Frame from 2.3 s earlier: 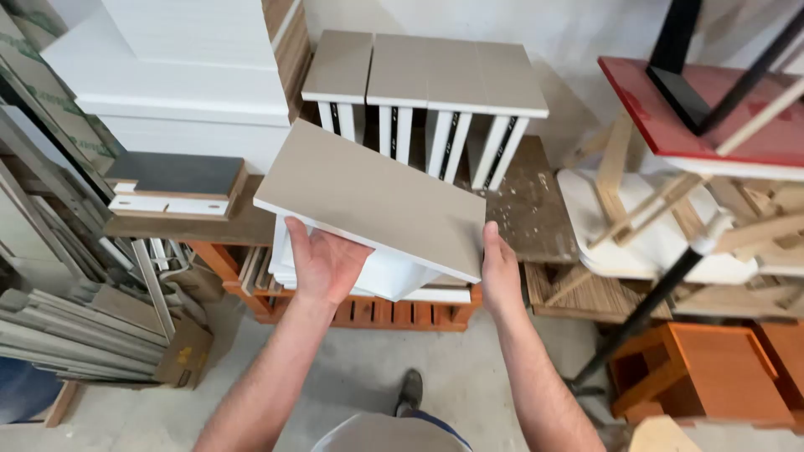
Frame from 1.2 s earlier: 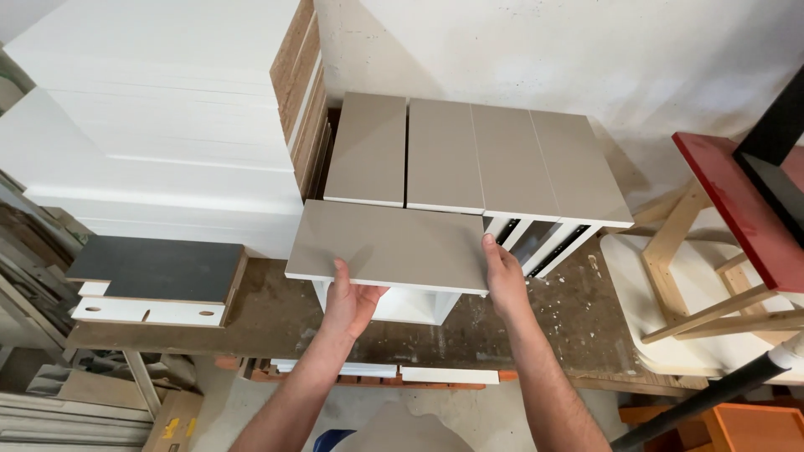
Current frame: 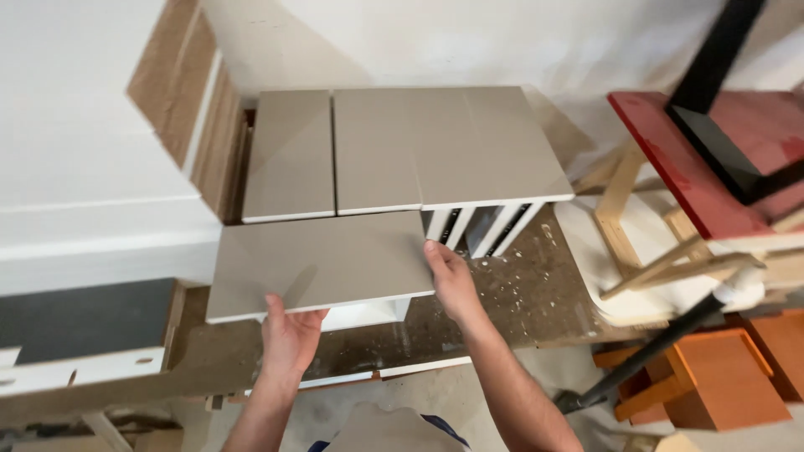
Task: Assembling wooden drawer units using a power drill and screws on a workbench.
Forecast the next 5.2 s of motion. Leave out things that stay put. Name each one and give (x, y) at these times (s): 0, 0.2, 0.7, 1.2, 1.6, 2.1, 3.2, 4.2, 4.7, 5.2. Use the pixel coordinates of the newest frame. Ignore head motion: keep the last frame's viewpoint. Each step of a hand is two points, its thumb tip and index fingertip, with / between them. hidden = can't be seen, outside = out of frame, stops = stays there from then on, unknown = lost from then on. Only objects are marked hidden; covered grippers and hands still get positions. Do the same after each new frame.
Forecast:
white drawer with taupe front: (322, 266) (335, 291) (526, 428) (686, 336) (662, 228) (608, 157) (572, 144) (560, 136) (560, 136) hidden
left hand: (264, 291)/(290, 269) (265, 317)/(290, 287) (459, 374)/(504, 365) (590, 271)/(643, 297) (596, 219)/(632, 231) (550, 210)/(567, 211) (531, 211)/(537, 207) (547, 255)/(542, 255) (484, 376)/(444, 348) outside
right hand: (430, 240)/(423, 249) (467, 262)/(438, 273) (614, 380)/(553, 396) (722, 312)/(689, 327) (691, 209)/(662, 225) (651, 127)/(622, 149) (616, 119)/(587, 128) (594, 228)/(585, 233) unknown

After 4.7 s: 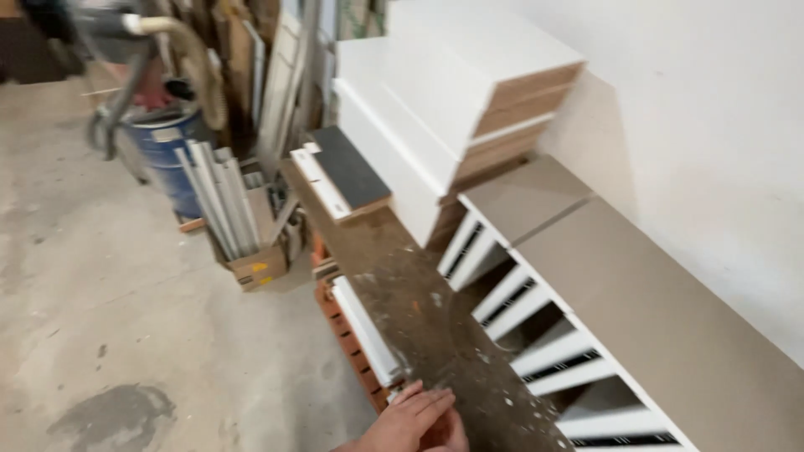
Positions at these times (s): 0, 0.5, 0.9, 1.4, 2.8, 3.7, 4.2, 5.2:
left hand: (448, 441)/(449, 395) outside/(44, 382) outside outside unknown

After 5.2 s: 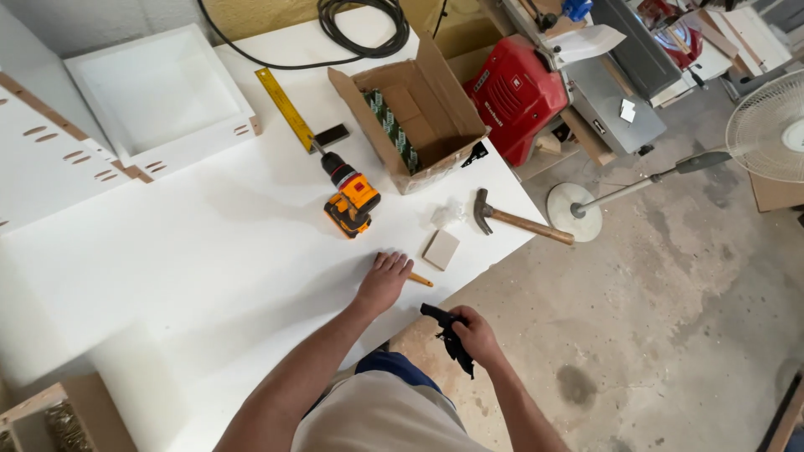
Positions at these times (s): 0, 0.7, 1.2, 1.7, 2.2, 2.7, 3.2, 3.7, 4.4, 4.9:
dark blue cloth: (452, 339) (399, 290) (386, 289) (364, 212) (507, 382) (427, 273) (425, 272) (425, 272) (425, 272) (437, 259)
orange plastic scraper: (412, 276) (346, 230) (353, 231) (281, 294) (349, 250) (369, 215) (367, 236) (366, 257) (439, 207) (422, 209)
orange and black cordless drill: (352, 198) (352, 195) (353, 200) (239, 267) (328, 216) (369, 183) (371, 187) (376, 182) stops
crumpled clear plastic wrap: (447, 215) (447, 215) (447, 215) (447, 215) (447, 215) (447, 215) (451, 193) (482, 261) (494, 200) (501, 160)
left hand: (400, 277)/(410, 264) (369, 231)/(345, 209) (372, 224)/(359, 219) (281, 283)/(268, 282) (351, 242)/(339, 232) (389, 208)/(376, 206) (392, 209)/(377, 205) (374, 258)/(361, 248) (427, 221)/(432, 208) (430, 240)/(414, 234)
right hand: (454, 328)/(445, 320) (386, 304)/(376, 284) (374, 310)/(365, 291) (356, 209)/(364, 196) (505, 366)/(507, 367) (430, 280)/(427, 264) (449, 203)/(445, 190) (479, 257)/(474, 260) (500, 280)/(502, 274) (490, 168)/(495, 160)

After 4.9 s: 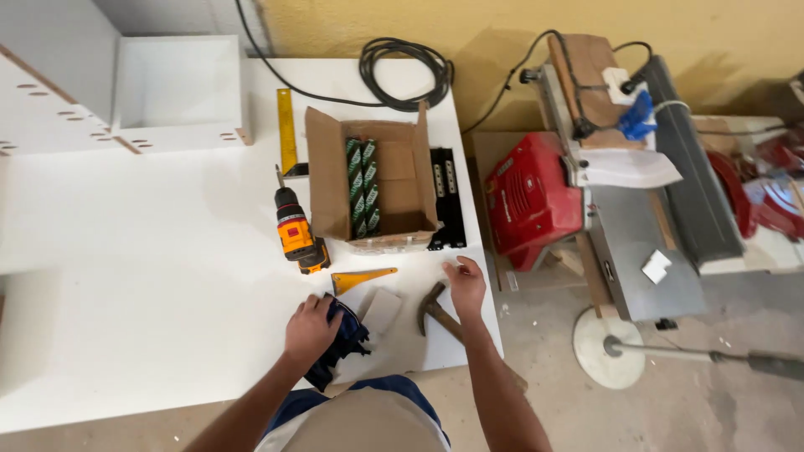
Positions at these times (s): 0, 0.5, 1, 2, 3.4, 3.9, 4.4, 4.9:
left hand: (342, 315)/(331, 302) (393, 353)/(385, 315) (329, 336)/(322, 347) outside outside outside outside outside
right hand: (444, 266)/(458, 260) (410, 322)/(392, 312) (370, 275)/(380, 289) (119, 292)/(130, 310) (113, 277)/(117, 295) (115, 278)/(120, 295) (113, 278)/(116, 296) (108, 277)/(114, 296)

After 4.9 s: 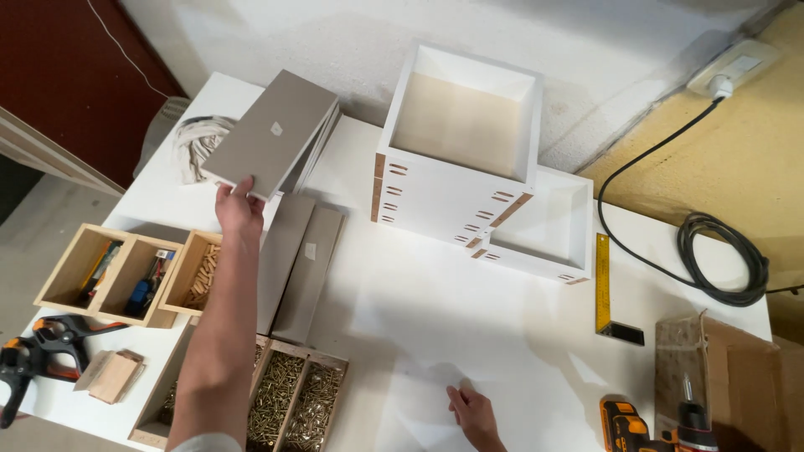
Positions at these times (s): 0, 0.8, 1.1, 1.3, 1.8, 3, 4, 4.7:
taupe drawer front panel: (273, 132) (495, 449) outside outside outside outside outside outside
small white sticker: (276, 128) outside outside outside outside outside outside outside
left hand: (253, 180)/(239, 181) (375, 442)/(375, 415) outside/(436, 438) outside outside outside/(433, 426) (436, 434)/(432, 411) (453, 430)/(444, 407)
right hand: (450, 387)/(455, 413) outside/(608, 409) outside outside outside outside outside outside

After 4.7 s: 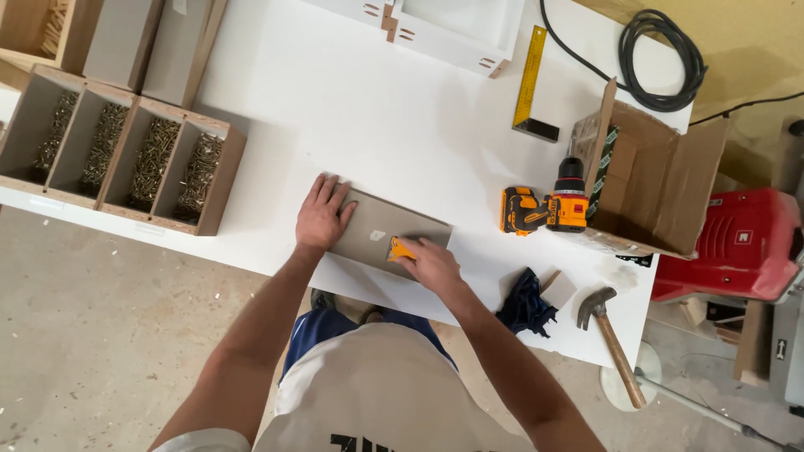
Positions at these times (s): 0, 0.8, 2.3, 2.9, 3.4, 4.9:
dark blue cloth: (526, 305) (526, 305) (526, 305) (526, 305) (526, 305) (423, 252)
orange plastic scraper: (402, 250) (396, 241) (383, 225) (377, 247) (394, 304) (473, 269)
small white sticker: (377, 235) (377, 235) (374, 236) (364, 249) (376, 301) hidden
left hand: (356, 205)/(347, 185) (357, 202)/(348, 183) (357, 204)/(348, 184) (355, 204)/(348, 184) (373, 299)/(379, 288) (323, 223)/(325, 211)
right hand: (396, 259)/(397, 238) (393, 250)/(392, 229) (376, 238)/(384, 239) (364, 249)/(366, 255) (381, 299)/(377, 295) (423, 250)/(431, 242)

